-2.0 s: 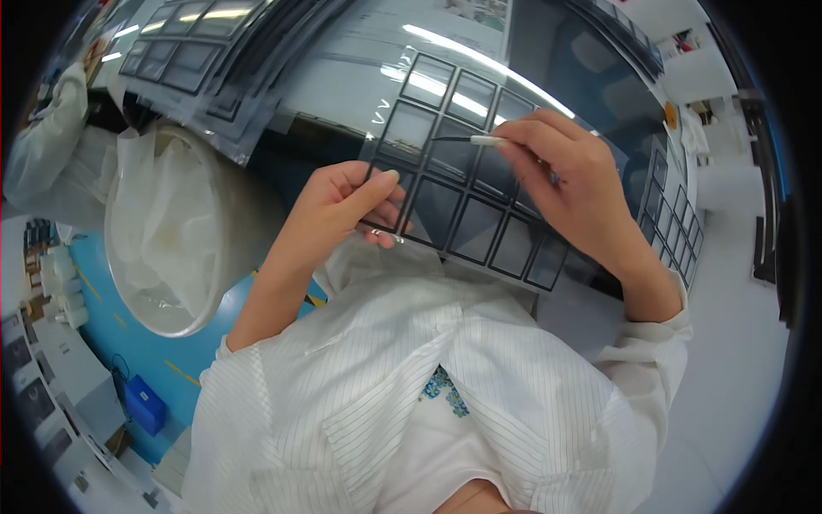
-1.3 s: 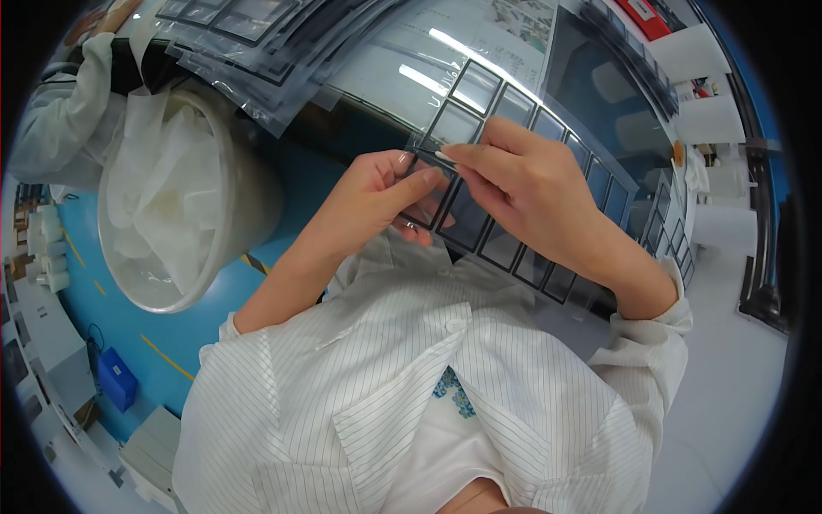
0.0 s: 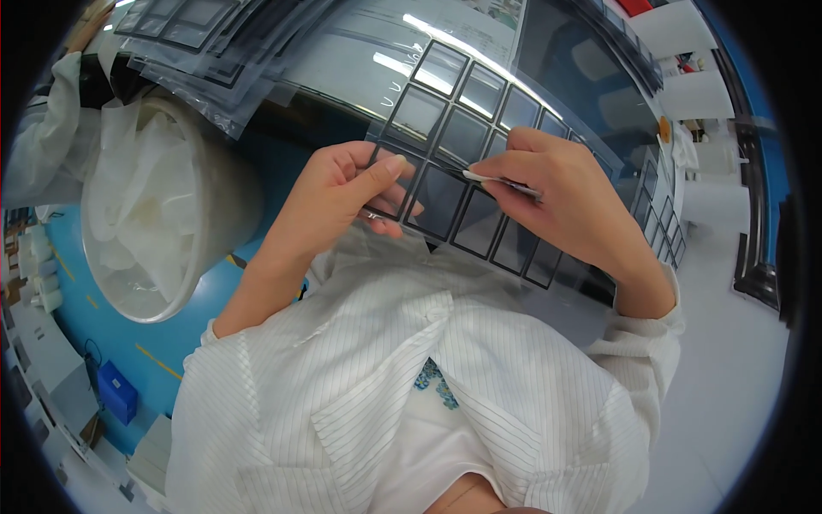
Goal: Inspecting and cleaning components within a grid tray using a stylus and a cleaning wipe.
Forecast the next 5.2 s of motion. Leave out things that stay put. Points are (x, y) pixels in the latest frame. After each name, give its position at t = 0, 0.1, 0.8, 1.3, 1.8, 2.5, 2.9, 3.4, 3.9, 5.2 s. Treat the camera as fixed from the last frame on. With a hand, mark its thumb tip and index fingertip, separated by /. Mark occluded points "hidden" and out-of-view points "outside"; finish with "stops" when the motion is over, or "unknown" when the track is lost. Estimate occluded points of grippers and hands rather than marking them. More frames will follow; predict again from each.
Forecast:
white-handled craft knife: (485, 179) (501, 188) (597, 262) (585, 275) (621, 217) (607, 287) (599, 286) (595, 280) (438, 127) (454, 154)
clear sheet of black frames, corner frame missing: (480, 162) (480, 163) (492, 167) (524, 184) (511, 159) (481, 181) (476, 180) (458, 195) (445, 194) (449, 196)
left hand: (400, 158)/(409, 175) (401, 159)/(409, 173) (388, 150)/(398, 165) (483, 267)/(478, 269) (407, 127)/(352, 146) (399, 155)/(399, 171) (388, 154)/(393, 160) (371, 159)/(371, 162) (383, 164)/(384, 163) (389, 159)/(392, 158)
right hand: (502, 190)/(486, 175) (517, 199)/(501, 184) (615, 270)/(612, 262) (560, 345)/(563, 268) (600, 233)/(618, 232) (579, 281)/(576, 298) (577, 274)/(570, 292) (572, 273)/(574, 283) (463, 140)/(440, 118) (459, 158)/(439, 145)

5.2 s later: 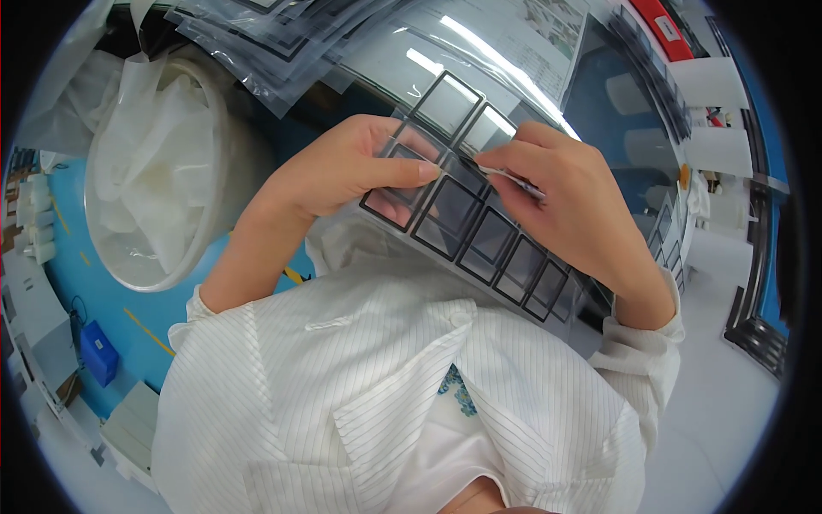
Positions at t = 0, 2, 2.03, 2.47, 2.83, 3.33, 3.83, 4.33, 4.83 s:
white-handled craft knife: (503, 175) (645, 215) (647, 222) (627, 258) (613, 249) (702, 180) (698, 162) (678, 281) (611, 295)
clear sheet of black frames, corner frame missing: (485, 212) (536, 176) (535, 175) (546, 188) (549, 184) (662, 96) (658, 84) (652, 66) (652, 66)
left hand: (441, 168)/(438, 165) (473, 97)/(452, 41) (470, 104)/(463, 28) (445, 123)/(519, 94) (463, 102)/(517, 83) (619, 22)/(650, 21) (614, 49)/(623, 20) (643, 160)/(662, 154) (638, 232)/(627, 233)
right hand: (507, 180)/(491, 163) (611, 236)/(642, 254) (617, 234)/(646, 257) (620, 257)/(593, 276) (608, 249)/(573, 270) (691, 159)/(683, 170) (688, 153)/(689, 166) (672, 282)/(673, 276) (615, 295)/(621, 297)

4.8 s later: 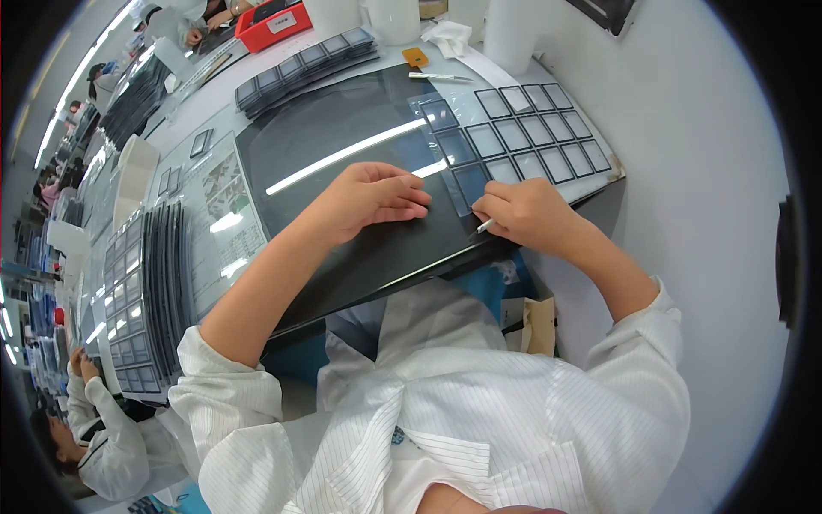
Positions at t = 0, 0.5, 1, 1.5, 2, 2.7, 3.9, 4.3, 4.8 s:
white-handled craft knife: (485, 225) (484, 220) (543, 152) (595, 115) (441, 179) (342, 210) (254, 343) (245, 355) (248, 351)
clear sheet of black frames, gap in one row: (514, 139) (517, 138) (515, 134) (470, 155) (335, 291) (298, 319) (284, 341) (280, 345) (284, 348)
left hand: (411, 179)/(421, 183) (424, 168)/(430, 175) (473, 133)/(475, 142) (384, 167)/(394, 166) (261, 347)/(253, 327) (262, 360)/(271, 357) (258, 357)/(280, 357) (255, 359)/(278, 360) (252, 358)/(276, 360)
right hand: (490, 218)/(492, 213) (489, 217)/(483, 209) (523, 154)/(532, 146) (565, 120)/(566, 118) (422, 203)/(432, 199) (347, 228)/(350, 221) (260, 339)/(241, 347) (256, 348)/(243, 353) (251, 346)/(245, 347)

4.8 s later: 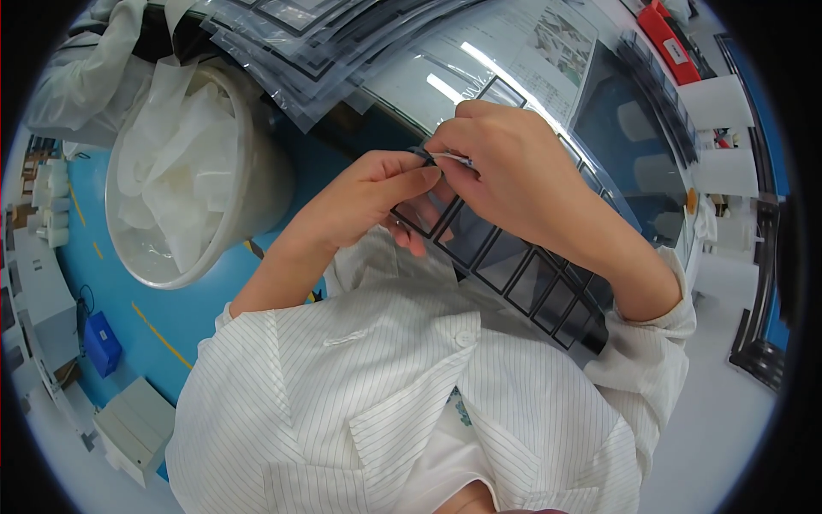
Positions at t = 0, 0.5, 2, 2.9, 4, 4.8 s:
white-handled craft knife: (448, 157) (510, 203) (564, 258) (565, 324) (607, 335) (595, 209)
clear sheet of black frames, gap in one row: (516, 225) (509, 215) (517, 209) (573, 224) (518, 223) (493, 222)
left hand: (439, 166)/(445, 195) (438, 167)/(446, 199) (430, 165)/(436, 195) (470, 318)/(461, 310) (424, 159)/(428, 173) (433, 162)/(445, 110)
right hand: (461, 160)/(451, 150) (512, 205)/(503, 192) (568, 263)/(561, 253) (534, 365)/(550, 303) (588, 319)/(571, 334) (598, 222)/(595, 206)

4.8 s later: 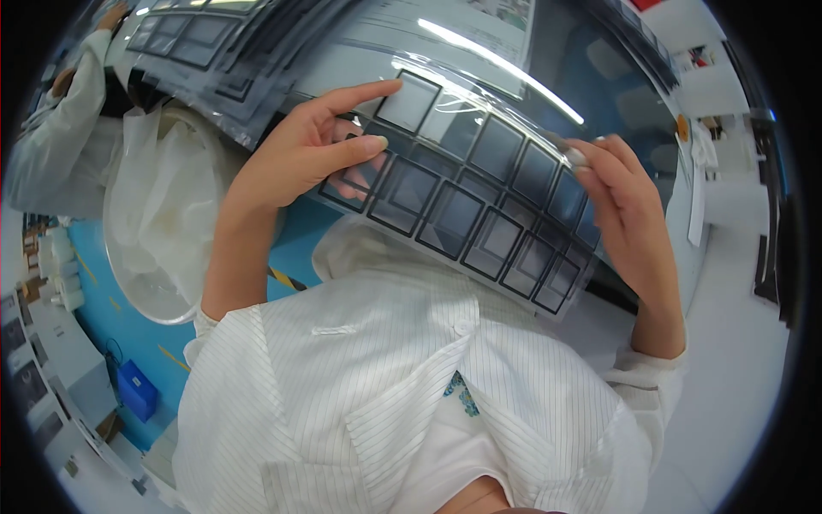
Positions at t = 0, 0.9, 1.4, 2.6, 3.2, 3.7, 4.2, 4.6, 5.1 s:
white-handled craft knife: (574, 155) (396, 120) (442, 132) (575, 220) (648, 255) (645, 218) (626, 232) (685, 164) (687, 88)
clear sheet of black frames, gap in one row: (465, 193) (464, 200) (464, 203) (465, 194) (451, 247) (520, 161) (532, 163) (601, 95) (630, 33)
left hand: (384, 145)/(391, 89) (391, 152)/(404, 96) (393, 152)/(409, 93) (392, 140)/(406, 87) (449, 245)/(482, 186) (414, 63)/(425, 42) (423, 131)/(475, 75) outside (590, 17)/outside
right hand: (581, 170)/(573, 153) (417, 122)/(399, 112) (452, 137)/(433, 127) (576, 222)/(561, 211) (604, 277)/(624, 236) (608, 239)/(609, 213) (610, 235)/(616, 200) (660, 157)/(657, 130) (684, 94)/(681, 87)

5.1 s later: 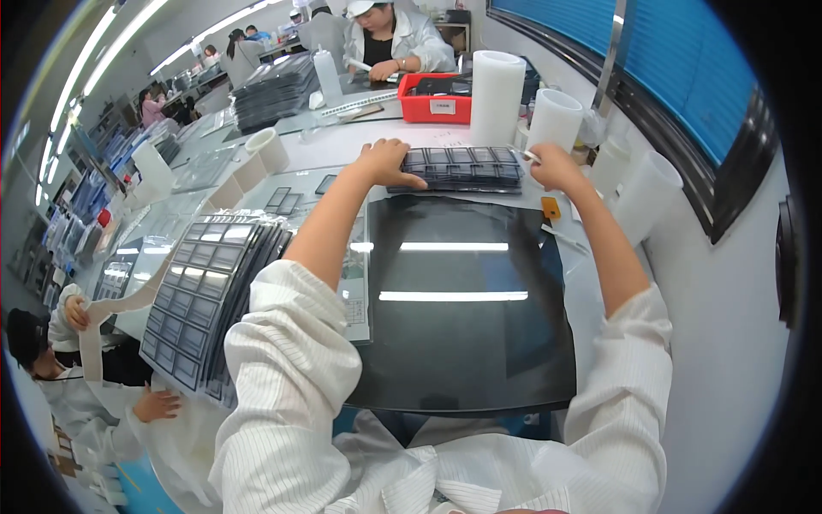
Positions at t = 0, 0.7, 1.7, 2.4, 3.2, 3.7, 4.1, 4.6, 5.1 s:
white-handled craft knife: (530, 157) hidden (434, 244) (319, 188) (275, 214) (528, 240) (571, 324) (585, 302) (572, 317)
clear sheet of black frames, gap in one row: (462, 162) (449, 159) (433, 167) (433, 167) (433, 167) (433, 167) (433, 167) hidden hidden
clear sheet with full grid of black frames: (199, 293) (199, 293) (196, 301) (180, 313) (223, 315) (373, 381) (437, 401) (437, 384) (453, 380)
left hand: (421, 187)/(406, 147) (459, 191)/(447, 146) (224, 300)/(208, 301) (196, 297)/(193, 299) (161, 378)/(171, 395) (309, 440)/(309, 453) (361, 420)/(365, 433) (352, 387)/(359, 409) (419, 385)/(412, 349)
right hand: (531, 167)/(526, 162) (508, 188)/(507, 176) (417, 249)/(420, 247) (297, 201)/(300, 227) (254, 226)/(265, 239) (489, 268)/(511, 273) (550, 330)/(557, 348) (562, 307)/(567, 331) (549, 314)/(561, 334)

